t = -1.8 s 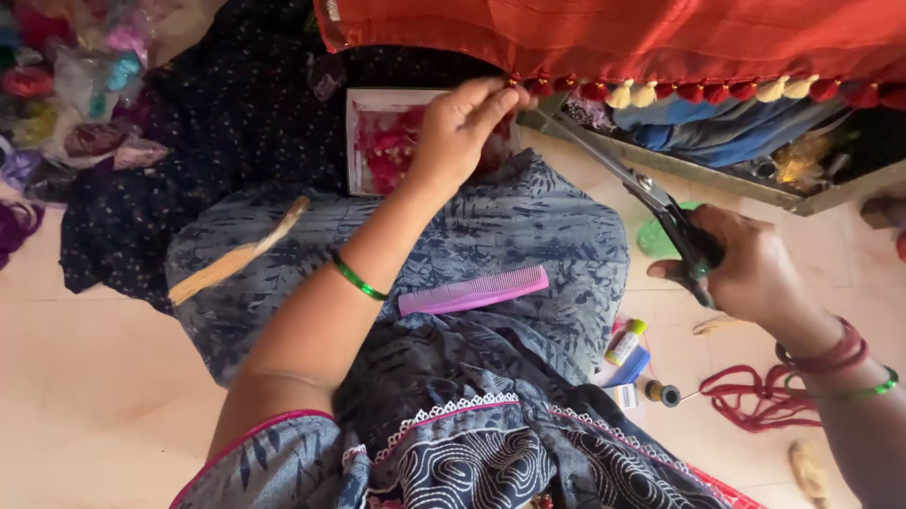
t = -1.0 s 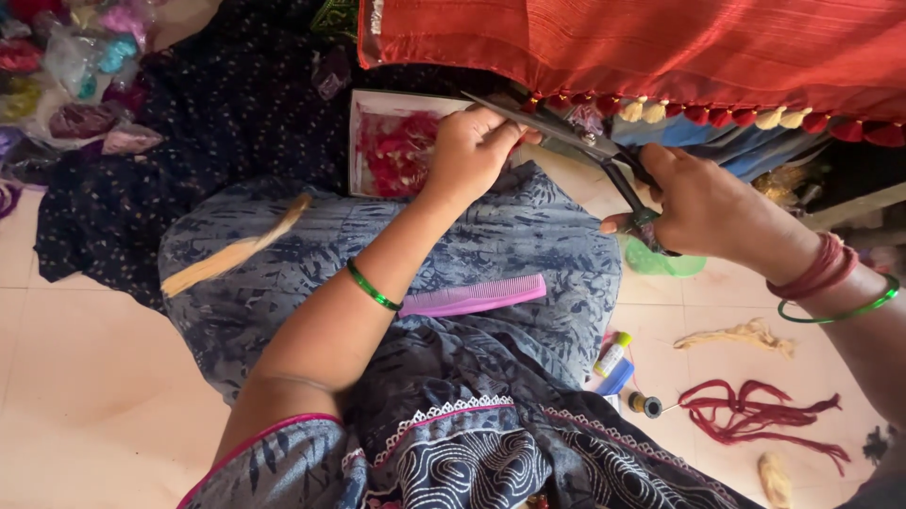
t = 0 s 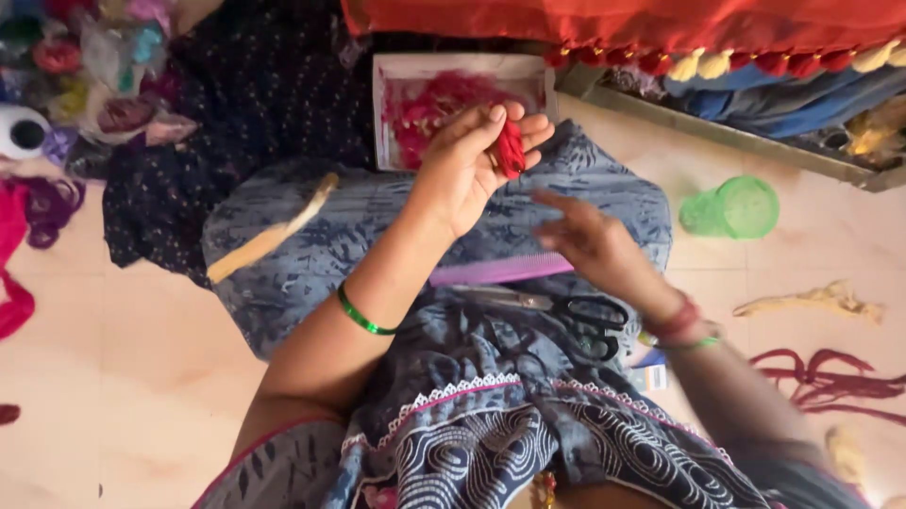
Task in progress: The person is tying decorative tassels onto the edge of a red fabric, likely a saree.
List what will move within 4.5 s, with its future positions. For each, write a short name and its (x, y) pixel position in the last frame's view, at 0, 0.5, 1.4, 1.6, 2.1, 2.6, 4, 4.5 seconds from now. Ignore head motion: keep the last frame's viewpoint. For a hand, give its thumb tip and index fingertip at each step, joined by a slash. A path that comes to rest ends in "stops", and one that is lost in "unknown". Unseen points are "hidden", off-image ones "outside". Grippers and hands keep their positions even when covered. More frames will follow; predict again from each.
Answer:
pink comb: (501, 269) (501, 269) (501, 269) (501, 269) (501, 269) (501, 269) (620, 266) (638, 229)
red thread bundle with needle: (510, 147) (606, 138) (567, 220) stops
cream thread bundle with needle: (273, 236) (273, 236) (273, 236) (273, 236) (273, 236) (304, 232) (545, 211) (593, 222)
red saree with tassels: (630, 23) (679, 20) (700, 38) (714, 50) (641, 1) stops
left hand: (493, 112)/(515, 114) (572, 77)/(564, 66) (612, 69)/(627, 94) (631, 77)/(631, 73) (501, 232)/(507, 232) (337, 251)/(334, 232) (645, 141)/(641, 144) (558, 213)/(564, 219)
right hand: (547, 246)/(539, 218) (607, 167)/(607, 168) (690, 280)/(701, 272) (799, 350)/(812, 347) (738, 316)/(742, 317) (688, 222)/(687, 221) (673, 299)/(665, 286) (673, 259)/(677, 252)

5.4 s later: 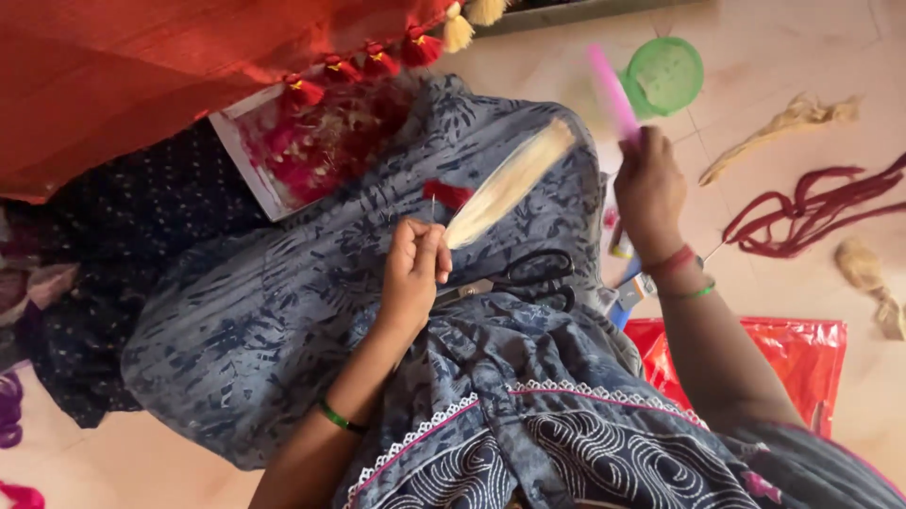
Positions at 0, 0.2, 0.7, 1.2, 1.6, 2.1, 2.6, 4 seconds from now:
pink comb: (617, 102) (595, 111) (553, 167) (713, 116) (354, 362) stops
cream thread bundle with needle: (507, 184) (506, 184) (503, 188) (245, 289) (91, 499) (336, 381) (611, 249) outside
red saree with tassels: (184, 59) (184, 59) (184, 59) (184, 59) (184, 59) (184, 59) (184, 59) (341, 57)
left hand: (436, 229)/(436, 239) (425, 229)/(427, 238) (429, 229)/(433, 238) (176, 226)/(176, 237) (397, 337)/(394, 336) (389, 296)/(388, 282) (377, 206)/(366, 200) (355, 187)/(379, 163)
right hand: (615, 152)/(615, 150) (614, 157)/(618, 151) (601, 182)/(605, 171) (712, 145)/(684, 143) (443, 323)/(417, 297) (369, 324)/(361, 317) (721, 60)/(683, 41) (398, 189)/(413, 172)

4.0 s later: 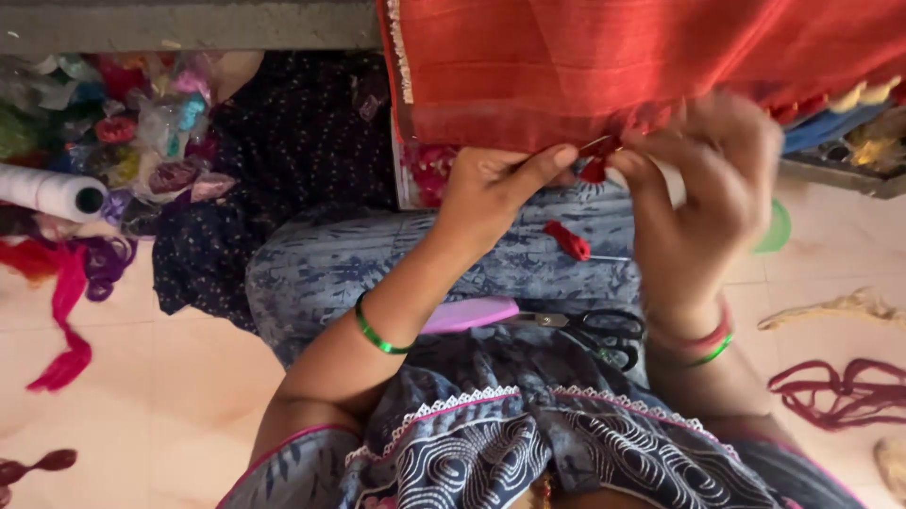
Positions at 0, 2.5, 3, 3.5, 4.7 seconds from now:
pink comb: (464, 314) (464, 314) (464, 314) (464, 314) (629, 182)
cream thread bundle with needle: (602, 143) hidden (531, 157) (533, 172) (530, 153)
red saree with tassels: (623, 64) (631, 74) (595, 67) (593, 124) (620, 67)
left hand: (563, 157)/(574, 153) (543, 145)/(541, 136) (530, 155)/(537, 162) (541, 120)/(537, 138) (543, 111)/(541, 130)

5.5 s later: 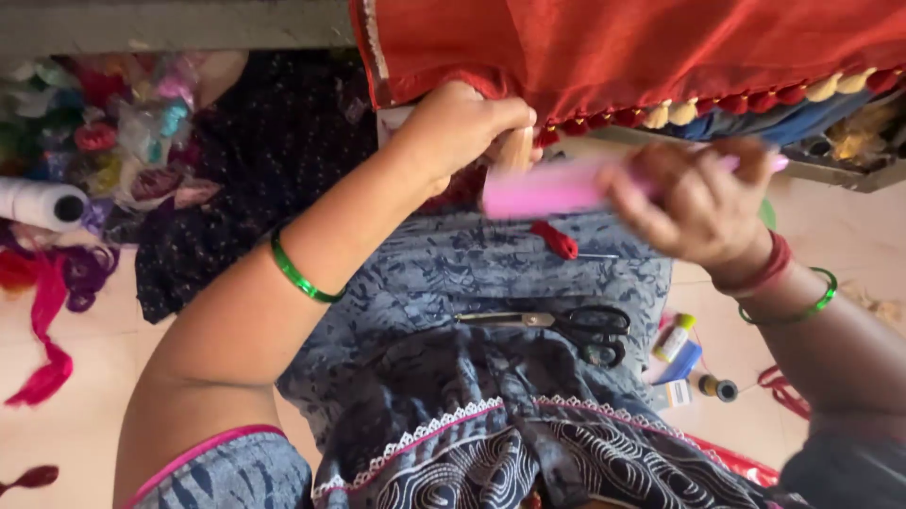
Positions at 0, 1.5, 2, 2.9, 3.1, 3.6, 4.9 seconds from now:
pink comb: (620, 181) (483, 309) stops
cream thread bundle with needle: (515, 148) hidden hidden (557, 208) (560, 209) (560, 207) (530, 188)
red saree with tassels: (616, 54) (606, 50) (629, 51) (583, 56) (587, 52) (596, 49) (608, 80)
left hand: (523, 114)/(526, 139) (510, 201)/(505, 189) (553, 194)/(553, 214) (557, 182)/(552, 187) (558, 185)/(549, 181) (565, 185)/(559, 185) (547, 148)/(543, 177)
right hand: (610, 174)/(594, 156) (524, 171)/(517, 160) (559, 215)/(539, 222) outside outside outside (588, 219)/(588, 211)

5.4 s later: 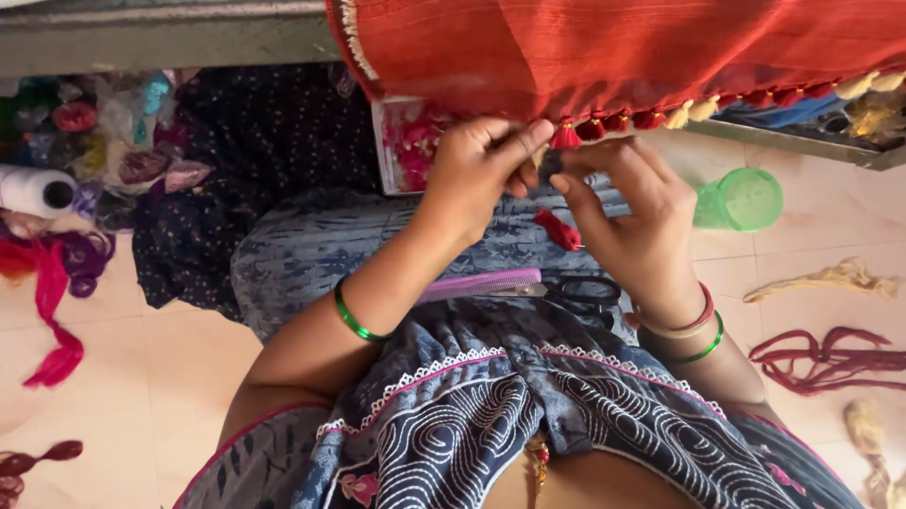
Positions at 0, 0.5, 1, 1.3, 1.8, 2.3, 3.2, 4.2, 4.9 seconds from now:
cream thread bundle with needle: (537, 156) (533, 144) (533, 156) (534, 152) (534, 145) (536, 152) (495, 199) (525, 147) (504, 177)
red saree with tassels: (602, 57) (598, 53) (594, 51) (604, 54) (599, 55) (598, 59) (604, 31) (524, 39) outside
thin gold thread: hidden (539, 192) (586, 162) (564, 172) (530, 186) (528, 188) hidden hidden (511, 123)
left hand: (541, 129)/(543, 148) (528, 116)/(526, 141) (534, 127)/(533, 151) (526, 138)/(542, 140) (529, 124)/(534, 141) (535, 130)/(534, 153) (534, 154)/(518, 181) (522, 149)/(521, 163) (492, 153)/(491, 121)
right hand: (558, 179)/(566, 167) (545, 216)/(549, 208) (674, 198)/(684, 161) (536, 216)/(520, 158) (552, 224)/(555, 168) (532, 221)/(552, 171) (560, 147)/(538, 146) (569, 107)/(534, 96) (501, 88)/(507, 83)

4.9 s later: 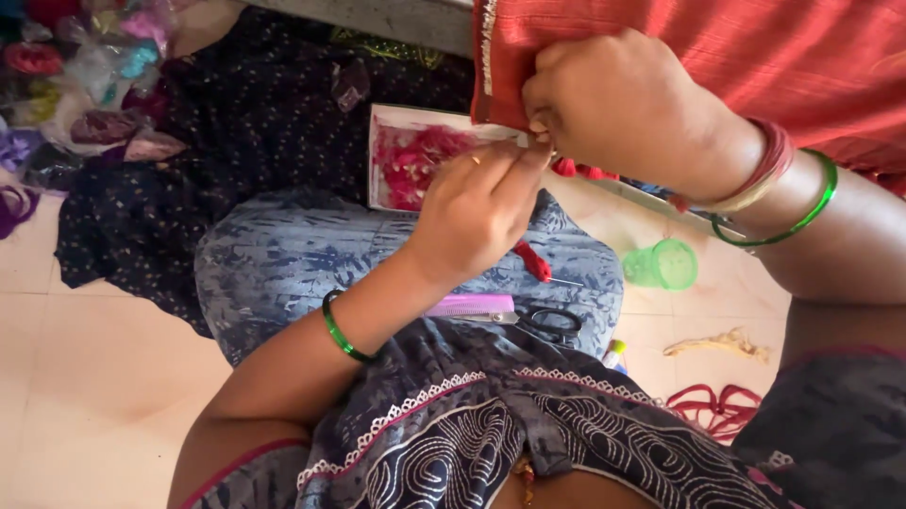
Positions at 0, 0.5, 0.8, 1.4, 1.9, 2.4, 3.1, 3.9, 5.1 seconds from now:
cream thread bundle with needle: (520, 197) (504, 213) (541, 165) (534, 158) (533, 163) (541, 159) (507, 186) (536, 147) hidden
red saree with tassels: (736, 64) (656, 76) (656, 85) (652, 63) (652, 80) (653, 75) (632, 78) (631, 79) (624, 84)
thin gold thread: (551, 147) (552, 176) (553, 195) hidden hidden (543, 177) (518, 135) hidden hidden
left hand: (533, 171)/(543, 140) (538, 173)/(543, 174) (529, 166)/(535, 164) (526, 163)/(525, 159) (526, 167)/(526, 158) (530, 161)/(530, 154) (506, 120)/(499, 135) (534, 168)/(525, 164) (528, 168)/(529, 164)
right hand: (541, 115)/(546, 112) (556, 176)/(565, 155) (578, 200)/(573, 190) (546, 142)/(548, 133) (565, 178)/(558, 174) (568, 134)/(575, 120) (544, 149)/(550, 158) (542, 146)/(547, 153) (559, 162)/(558, 145)

